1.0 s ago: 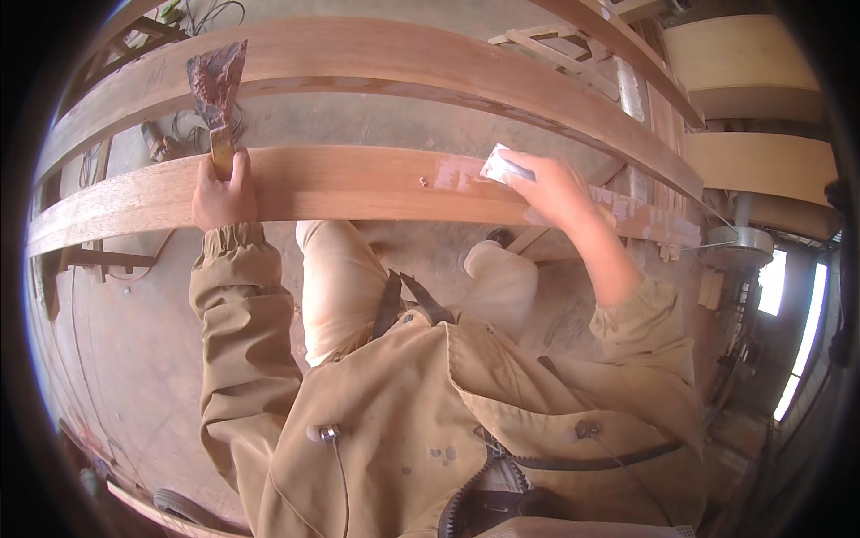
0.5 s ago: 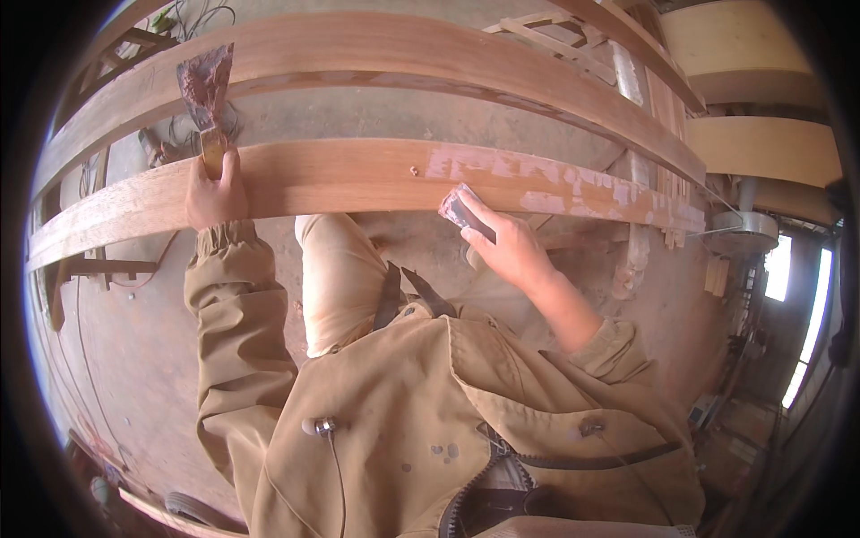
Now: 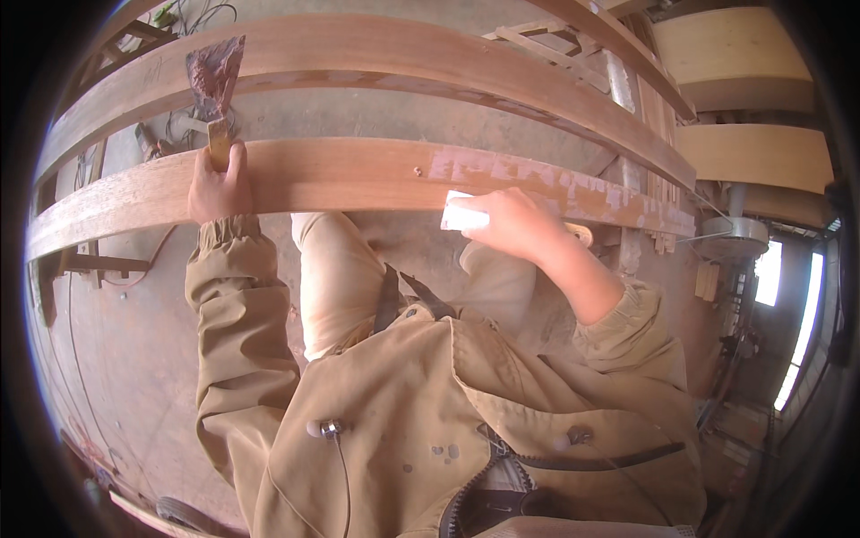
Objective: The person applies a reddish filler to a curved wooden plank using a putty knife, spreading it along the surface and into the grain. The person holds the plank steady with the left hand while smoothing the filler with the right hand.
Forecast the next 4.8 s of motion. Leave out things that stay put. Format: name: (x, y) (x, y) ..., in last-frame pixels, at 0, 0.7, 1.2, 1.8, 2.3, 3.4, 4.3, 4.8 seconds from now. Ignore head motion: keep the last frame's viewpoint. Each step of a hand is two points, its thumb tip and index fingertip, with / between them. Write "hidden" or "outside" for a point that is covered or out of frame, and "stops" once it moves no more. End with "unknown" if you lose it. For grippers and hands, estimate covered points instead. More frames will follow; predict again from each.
wide putty knife loaded with reddish filler: (216, 102) (215, 104) (215, 102) (219, 106) (224, 110) (239, 103) stops
narrow putty knife with wooden handle: (477, 215) (458, 224) (448, 222) (431, 160) (407, 150) (402, 140) (422, 147) (362, 141)
left hand: (238, 139)/(223, 146) (236, 142)/(223, 150) (237, 141)/(222, 148) (242, 144)/(223, 151) (245, 147)/(228, 157) (256, 143)/(236, 151) stops
right hand: (475, 232)/(461, 206) (456, 241)/(444, 210) (446, 239)/(434, 208) (423, 174)/(419, 142) (400, 168)/(385, 141) (401, 161)/(389, 140) (425, 159)/(408, 146) (365, 158)/(340, 130)

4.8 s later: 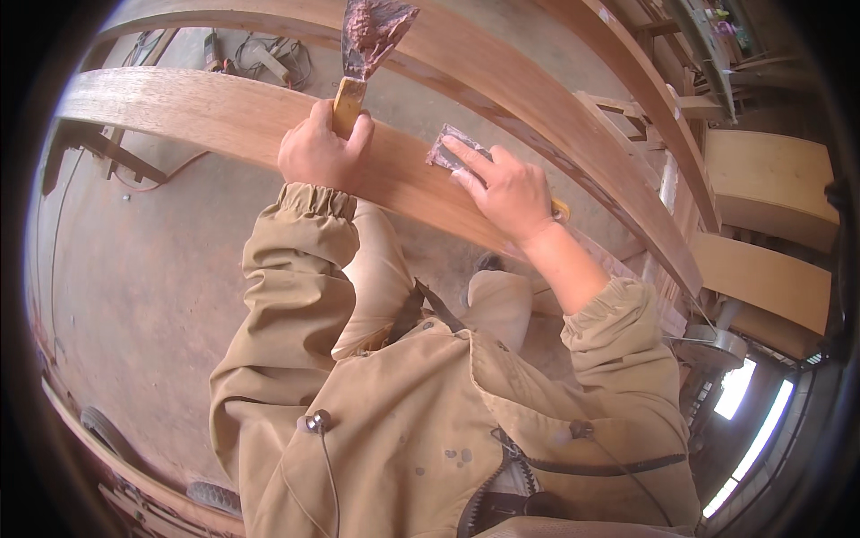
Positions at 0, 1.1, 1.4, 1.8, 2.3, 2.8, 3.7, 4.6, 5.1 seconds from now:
wide putty knife loaded with reddish filler: (360, 65) (361, 67) (365, 65) (367, 64) (367, 65) (364, 64) (476, 248) (450, 247) (442, 277)
narrow putty knife with wooden handle: (468, 163) (495, 167) (465, 176) (456, 175) (487, 175) (482, 230) (545, 292) (474, 295) (531, 250)
left hand: (363, 118)/(336, 113) (367, 115)/(336, 117) (369, 114)/(340, 115) (372, 113)/(342, 112) (370, 115)/(342, 113) (368, 113)/(339, 111) (462, 309)/(447, 287) (436, 313)/(438, 300) (422, 327)/(414, 303)
right hand: (462, 179)/(451, 143) (492, 176)/(477, 159) (461, 191)/(446, 163) (457, 189)/(443, 165) (481, 182)/(468, 164) (472, 245)/(468, 205) (552, 293)/(549, 245) (464, 298)/(481, 255) (517, 261)/(503, 219)

